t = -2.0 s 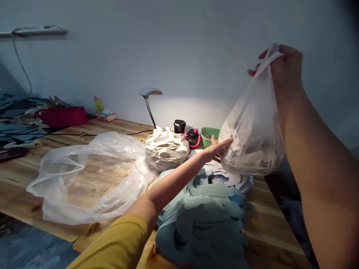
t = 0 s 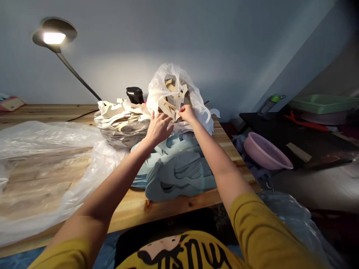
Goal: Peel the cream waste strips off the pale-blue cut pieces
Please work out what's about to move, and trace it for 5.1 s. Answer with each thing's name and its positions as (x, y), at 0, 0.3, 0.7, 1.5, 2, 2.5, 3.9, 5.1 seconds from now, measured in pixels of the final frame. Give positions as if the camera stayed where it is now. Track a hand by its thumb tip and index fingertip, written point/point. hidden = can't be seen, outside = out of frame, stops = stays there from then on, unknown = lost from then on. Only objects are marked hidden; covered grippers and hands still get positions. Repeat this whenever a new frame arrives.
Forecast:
cream zigzag strip: (179, 101) (189, 98) (202, 165) (185, 183) (184, 188) (214, 169) (235, 180) (197, 222)
cream zigzag strip: hidden hidden hidden hidden hidden (185, 164) (194, 167) (189, 172)
pale-blue curved cut piece: hidden hidden (175, 187) (163, 211) (163, 233) stops
left hand: (173, 125)/(173, 121) (173, 129)/(176, 114) (197, 172)/(202, 173) (181, 190)/(189, 183) (177, 192)/(190, 188) (177, 186)/(182, 177) (190, 164)/(191, 158) (189, 225)/(192, 229)
right hand: (180, 112)/(179, 112) (194, 103)/(189, 105) (213, 167)/(211, 160) (191, 208)/(189, 191) (201, 193)/(198, 191) (229, 193)/(228, 189) (252, 209)/(250, 211) (216, 224)/(218, 234)

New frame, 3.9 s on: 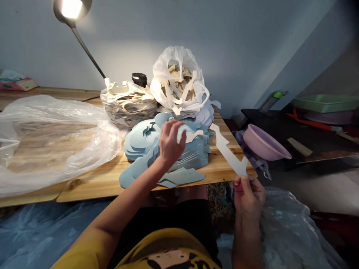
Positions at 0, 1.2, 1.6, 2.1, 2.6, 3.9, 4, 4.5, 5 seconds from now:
cream zigzag strip: (229, 152) (189, 182) (176, 172) (175, 165) (174, 166) (172, 170) (172, 171) (174, 168) (152, 167)
tan backing paper strip: hidden (201, 186) (216, 175) (204, 177) (195, 173) (201, 179) (199, 178) (199, 176) (229, 179)
left hand: (186, 134)/(187, 127) (181, 181)/(183, 186) (152, 166)/(153, 171) (161, 168)/(162, 169) (168, 166)/(169, 165) (160, 170)/(162, 170) (160, 171)/(163, 171) (155, 168)/(158, 170) (139, 166)/(143, 167)
right hand: (243, 176)/(241, 180) (206, 185)/(209, 197) (238, 173)/(238, 177) (194, 174)/(193, 165) (189, 168)/(186, 165) (194, 172)/(190, 166) (192, 171)/(186, 168) (201, 165)/(200, 167) (234, 165)/(233, 172)

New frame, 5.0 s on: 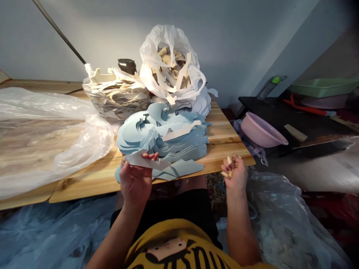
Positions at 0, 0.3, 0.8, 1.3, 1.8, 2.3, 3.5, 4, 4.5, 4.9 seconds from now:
cream zigzag strip: (147, 161) (161, 170) (179, 169) (178, 165) (179, 167) (179, 166) (176, 171) stops
cream zigzag strip: (181, 132) (181, 132) (181, 132) (181, 132) (181, 132) (181, 132) (181, 132) (181, 132) (183, 131) (103, 70)
left hand: (133, 161)/(137, 162) (189, 186)/(184, 176) (197, 179)/(196, 172) (191, 172)/(196, 169) (191, 173)/(194, 170) (192, 173)/(194, 170) (157, 170)/(155, 165) (157, 169)/(157, 166) (170, 137)/(171, 128) (104, 100)/(96, 96)
right hand: (232, 155)/(232, 161) (224, 179)/(228, 180) (204, 169)/(207, 168) (208, 165)/(209, 162) (206, 167)/(203, 165) (209, 168)/(201, 167) (196, 167)/(192, 161) (196, 168)/(191, 161) (192, 167)/(189, 160) (196, 164)/(193, 160)

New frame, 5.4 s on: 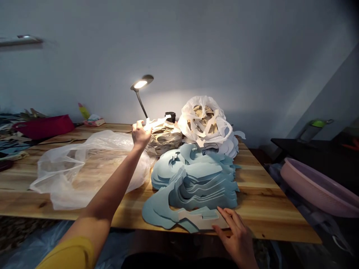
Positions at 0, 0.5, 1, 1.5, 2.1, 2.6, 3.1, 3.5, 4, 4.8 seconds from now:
cream zigzag strip: (199, 221) (196, 221) (134, 146) (126, 161) stops
pale-blue curved cut piece: (181, 219) (181, 215) (108, 162) (108, 175) stops
cream zigzag strip: hidden (212, 125) (212, 125) (212, 122) (217, 126) (189, 202) (202, 232) (199, 228) (199, 225) (201, 223)
left hand: (154, 129)/(148, 124) (188, 222)/(191, 213) (125, 165)/(125, 152) (151, 173)/(153, 167) (186, 178)/(194, 170) (198, 227)/(212, 223) (206, 243)/(207, 242) (199, 237)/(201, 242) (201, 240)/(203, 246) (202, 235)/(204, 241)
right hand: (216, 222)/(218, 208) (217, 219)/(216, 213) (229, 195)/(225, 194) (206, 134)/(205, 131) (223, 144)/(225, 143) (217, 227)/(216, 233) (209, 236)/(209, 247) (206, 235)/(208, 247) (204, 237)/(204, 244) (208, 238)/(207, 249)

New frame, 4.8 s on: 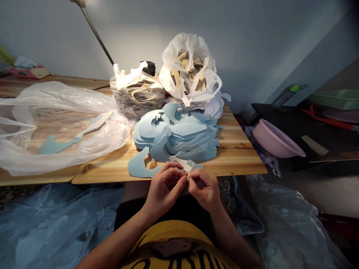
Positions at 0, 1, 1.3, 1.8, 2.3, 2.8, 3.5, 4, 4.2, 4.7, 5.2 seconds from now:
cream zigzag strip: (185, 165) (191, 149) (192, 153) (181, 172) (180, 178) (179, 174) (183, 162) (186, 162) (186, 162) (185, 163) (183, 165)
tan backing paper strip: hidden hidden hidden (204, 169) (140, 173) (157, 183) (168, 171) (171, 172) (171, 173) (170, 175) (169, 180)
left hand: (185, 177)/(187, 181) (182, 178)/(187, 178) (183, 179)/(186, 180) (168, 171)/(162, 178) (192, 200)/(194, 197) (190, 190)/(193, 189) (195, 171)/(195, 168) stops
right hand: (190, 179)/(189, 186) (190, 179)/(186, 180) (191, 180)/(187, 182) (216, 168)/(213, 169) (196, 194)/(202, 187) (199, 186)/(203, 177) (205, 171)/(205, 164) (206, 170)/(204, 164) (206, 169)/(201, 166) (202, 169)/(197, 163) (201, 169)/(195, 163)

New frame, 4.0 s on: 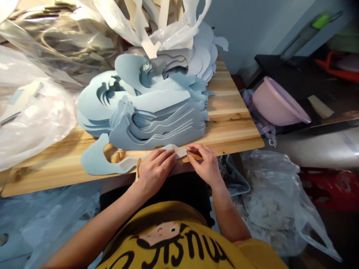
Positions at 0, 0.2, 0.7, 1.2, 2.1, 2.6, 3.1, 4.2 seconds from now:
pale-blue curved cut piece: (128, 164) (128, 164) (128, 164) (128, 164) (128, 164) (128, 164) (128, 164) (110, 173)
cream zigzag strip: (154, 155) (154, 156) (154, 157) (153, 160) (151, 163) (153, 166) (144, 170) (138, 169)
tan backing paper strip: (138, 169) (138, 169) (138, 172) (138, 178) (139, 180) (146, 175) (136, 180) hidden
left hand: (175, 159)/(177, 155) (175, 160)/(177, 155) (174, 159)/(178, 157) (174, 162)/(176, 157) (171, 161)/(175, 158) (130, 193)/(118, 186) (148, 180)/(121, 156) unknown
right hand: (191, 155)/(187, 148) (191, 154)/(184, 152) (185, 154)/(179, 147) (184, 154)/(177, 148) (185, 157)/(171, 148) (178, 160)/(170, 149) (166, 167)/(162, 157) (152, 172)/(143, 163)

